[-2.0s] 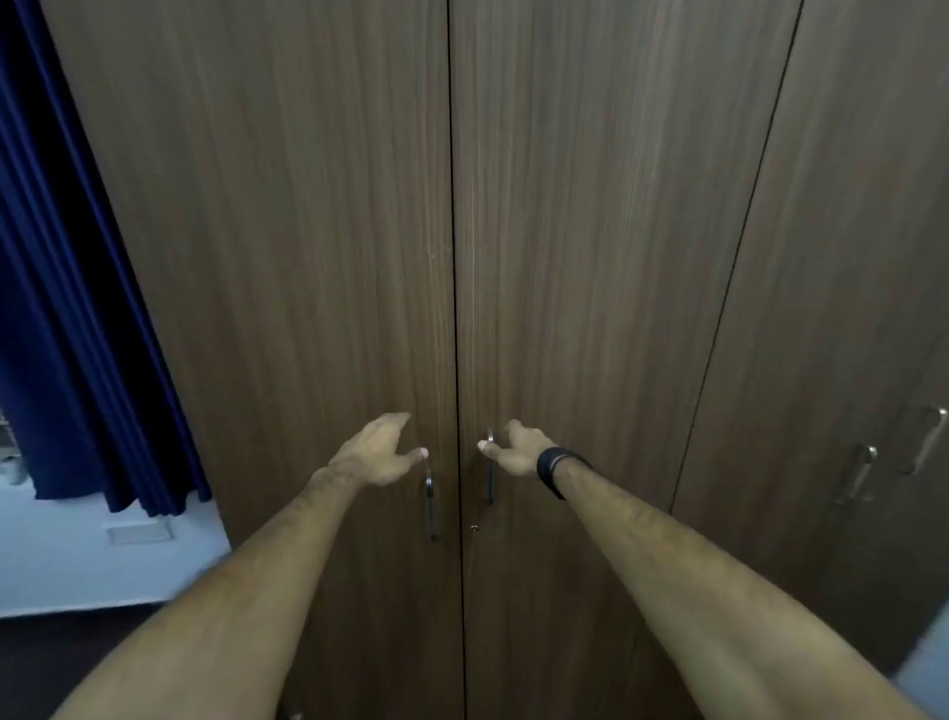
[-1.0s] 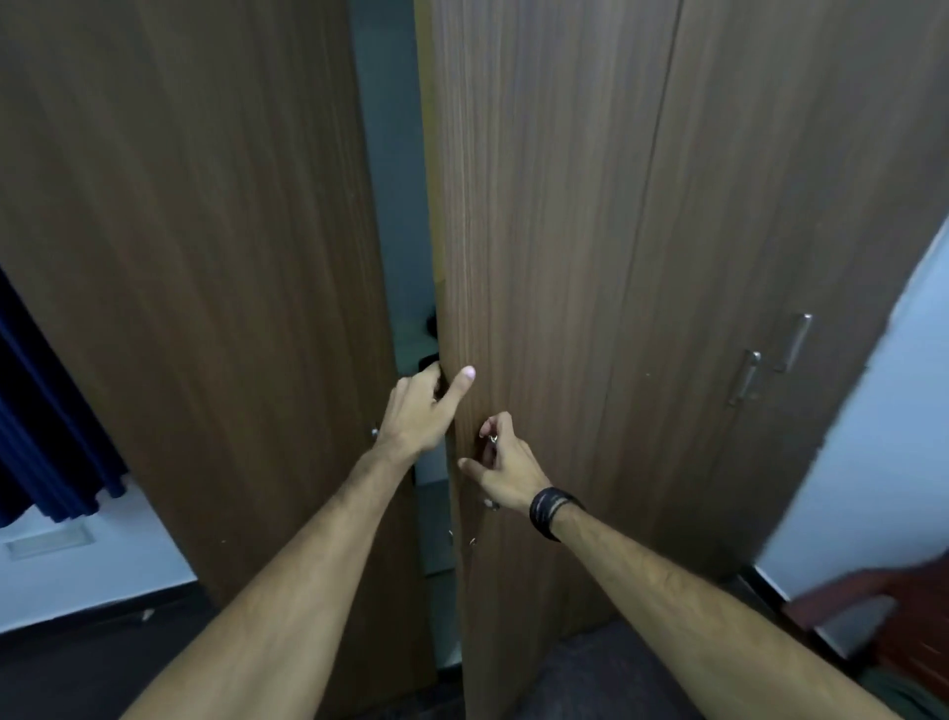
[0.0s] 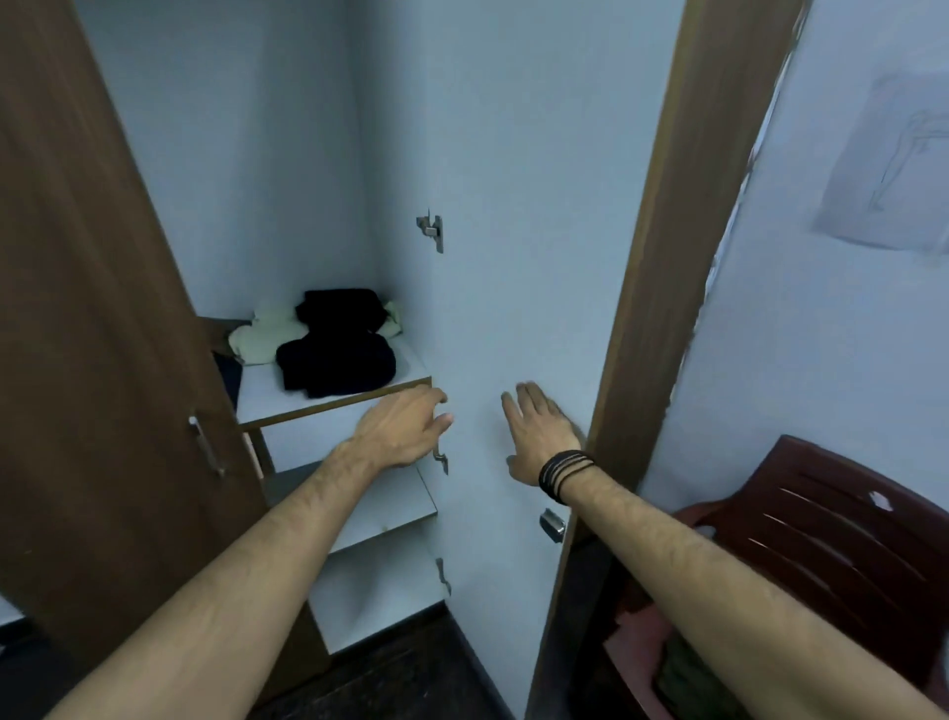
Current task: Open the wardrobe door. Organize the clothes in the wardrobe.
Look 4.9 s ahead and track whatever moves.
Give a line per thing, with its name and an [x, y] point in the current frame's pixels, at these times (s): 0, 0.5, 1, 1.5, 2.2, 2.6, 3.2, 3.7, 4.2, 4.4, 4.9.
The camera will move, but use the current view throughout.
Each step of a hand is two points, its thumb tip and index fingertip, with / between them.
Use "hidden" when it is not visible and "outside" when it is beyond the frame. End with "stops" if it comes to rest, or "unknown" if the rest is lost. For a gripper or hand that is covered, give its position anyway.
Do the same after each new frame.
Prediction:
wooden wardrobe door with lock: [526, 327] [555, 319] [475, 403] [475, 403] [475, 403] [475, 403] [475, 403] [475, 403] [475, 403] hidden hidden
wooden wardrobe door: [104, 371] [104, 371] outside outside outside outside outside stops
black trousers: [337, 364] [337, 364] [337, 364] [337, 364] [337, 364] [337, 364] [337, 364] [337, 364] [326, 343] [325, 356] [320, 340]
left hand: [450, 412]/[440, 404] [292, 373]/[283, 348] [230, 375]/[213, 359] [99, 474]/[65, 472] outside outside [95, 449]/[47, 413] [225, 388]/[200, 365] [246, 366]/[224, 354] [247, 366]/[224, 354] [238, 363]/[226, 357]
right hand: [509, 455]/[510, 385] [442, 413]/[449, 354] [360, 416]/[366, 357] [90, 597]/[52, 531] outside [24, 584]/outside [264, 411]/[270, 366] [299, 368]/[316, 354] [283, 356]/[308, 360] [256, 322]/[286, 337] [267, 338]/[272, 331]

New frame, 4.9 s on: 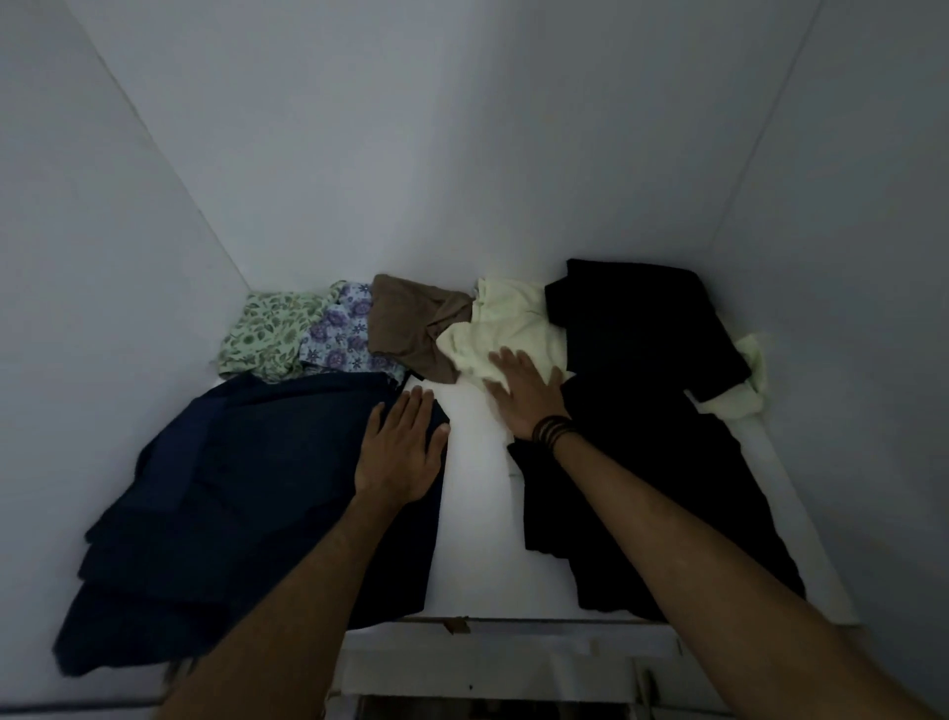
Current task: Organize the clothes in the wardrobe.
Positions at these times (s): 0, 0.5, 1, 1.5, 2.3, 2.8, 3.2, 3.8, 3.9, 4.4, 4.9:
left hand: [441, 426]/[423, 392] [484, 356]/[464, 320] [511, 371]/[498, 354] [512, 373]/[498, 350] [510, 375]/[498, 353] [414, 357]/[411, 354] [328, 389]/[305, 349] [314, 383]/[275, 353] stops
right hand: [494, 375]/[501, 348] [477, 422]/[486, 357] [532, 363]/[545, 325] [627, 291]/[653, 282] [520, 326]/[555, 302] [461, 355]/[488, 327] [460, 357]/[491, 325] [317, 368]/[351, 329] [327, 356]/[357, 332] [320, 358]/[353, 328] [341, 409]/[376, 370]

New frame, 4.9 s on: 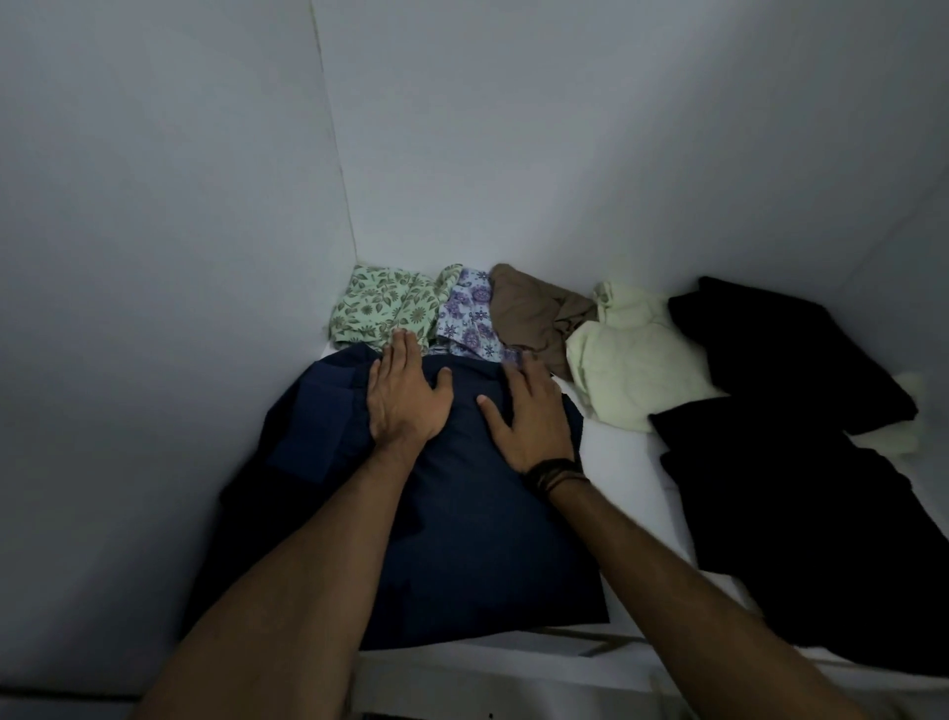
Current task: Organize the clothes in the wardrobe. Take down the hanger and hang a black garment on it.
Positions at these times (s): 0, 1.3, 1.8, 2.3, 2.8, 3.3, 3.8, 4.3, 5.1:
blue plastic hanger: hidden hidden hidden hidden hidden hidden hidden outside [462, 345]
blue plastic hanger: hidden hidden hidden hidden hidden hidden hidden outside [402, 378]
left hand: [444, 369]/[405, 331] [438, 371]/[403, 335] [454, 371]/[406, 336] [411, 186]/[324, 107] unknown
right hand: [483, 395]/[512, 360] [533, 389]/[565, 345] [497, 387]/[527, 346] [472, 195]/[495, 94] outside unknown

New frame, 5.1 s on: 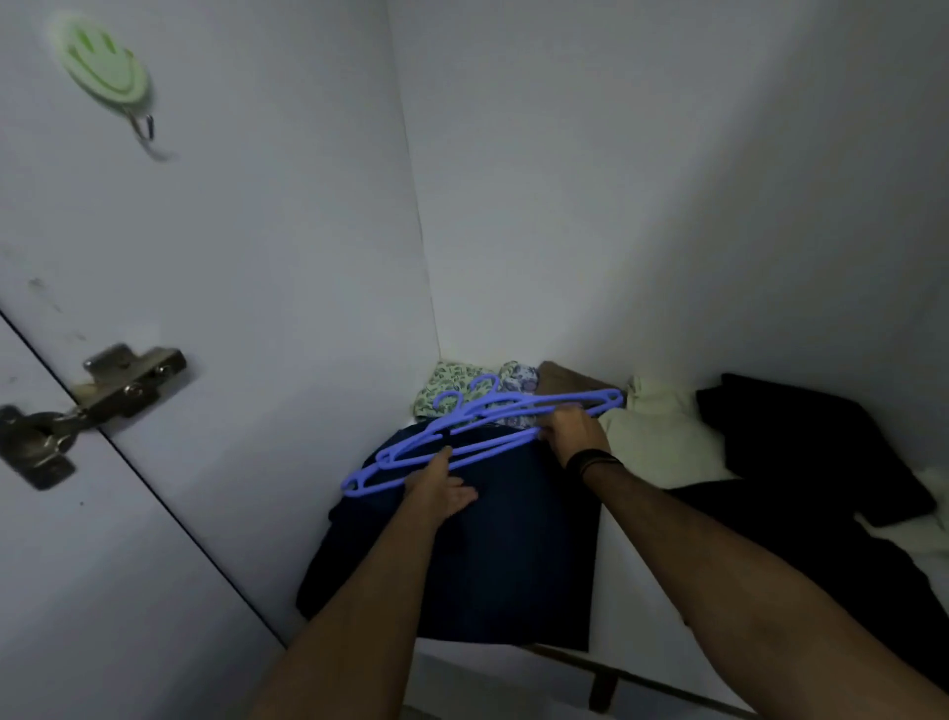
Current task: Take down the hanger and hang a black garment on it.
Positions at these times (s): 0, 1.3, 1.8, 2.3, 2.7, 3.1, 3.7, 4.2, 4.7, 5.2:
black trousers: [816, 564] [820, 611] [819, 607] [879, 612] [744, 531] [645, 561] stops
blue plastic hanger: [497, 420] [549, 439] stops
left hand: [465, 450]/[466, 474] [676, 534]/[679, 542] [740, 514]/[729, 524] [807, 582]/[733, 555] [592, 459]/[582, 455] [525, 500]/[502, 510] [513, 508]/[476, 467] [637, 549]/[602, 492] [549, 516]/[517, 463] [485, 446]/[462, 437]
right hand: [548, 434]/[545, 433] [750, 530]/[814, 514] [891, 556]/[867, 547] outside outside [807, 529]/[798, 539] [822, 575]/[846, 553] [679, 538]/[699, 500] [692, 531]/[717, 500] [696, 532]/[716, 502]

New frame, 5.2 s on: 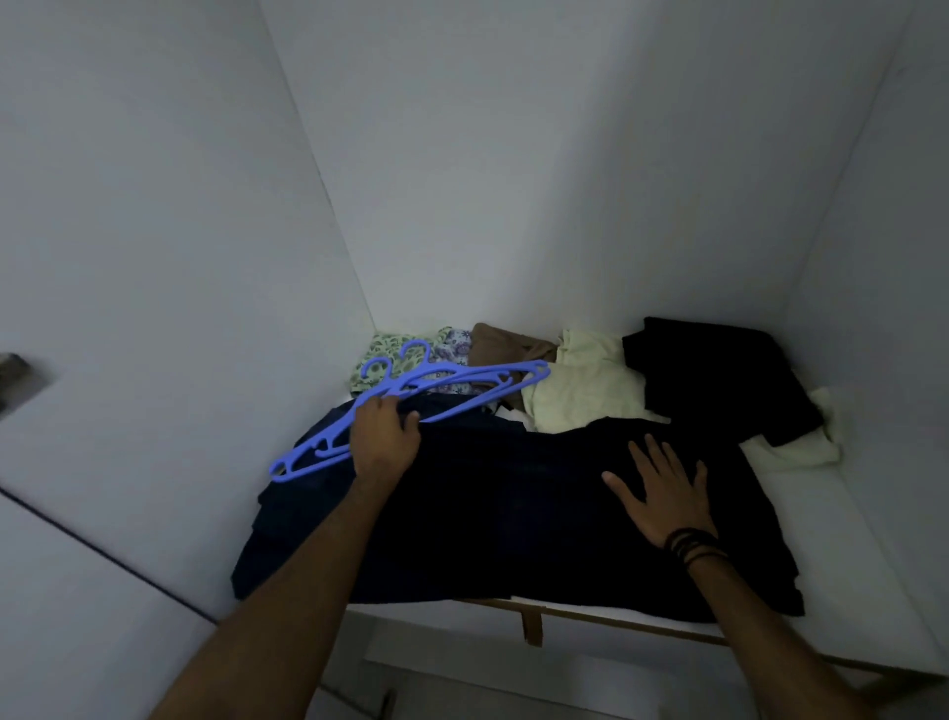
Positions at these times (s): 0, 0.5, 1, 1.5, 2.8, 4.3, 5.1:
black trousers: [549, 512] [549, 512] [549, 512] [601, 517] [525, 500] [467, 488] [491, 482]
blue plastic hanger: [423, 390] [334, 387] [405, 327] [713, 439] [739, 472] [587, 504] [609, 488]
left hand: [409, 416]/[387, 409] [344, 414]/[343, 417] [428, 357]/[437, 375] [586, 469]/[576, 500] [667, 436]/[668, 453] [402, 418]/[388, 423] [536, 468]/[515, 422]
right hand: [610, 473]/[633, 442] [611, 470]/[639, 450] [613, 478]/[640, 449] [714, 495]/[722, 486] [713, 478]/[696, 486] [575, 508]/[570, 529] [614, 459]/[597, 469]

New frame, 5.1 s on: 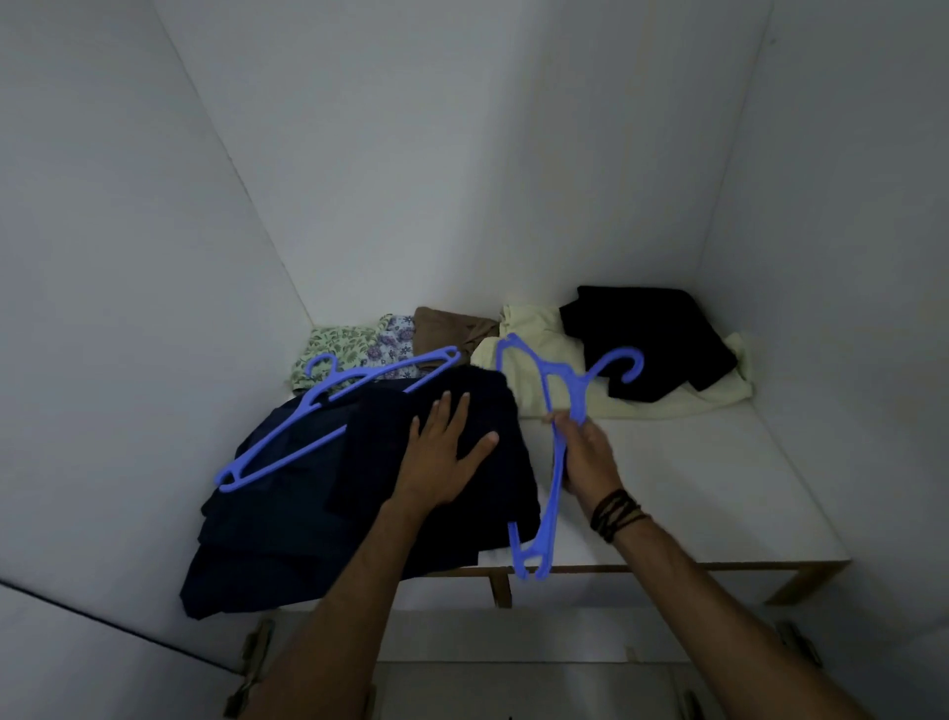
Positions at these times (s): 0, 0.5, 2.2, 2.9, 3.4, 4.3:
black trousers: [445, 453] [495, 462] [468, 320] [301, 139] outside outside
blue plastic hanger: [552, 430] [607, 432] [388, 179] outside outside outside
left hand: [488, 436]/[463, 395] [534, 440]/[493, 400] [274, 210]/[359, 246] outside outside unknown
right hand: [559, 416]/[544, 428] [622, 436]/[603, 445] [361, 121]/[378, 140] outside outside outside

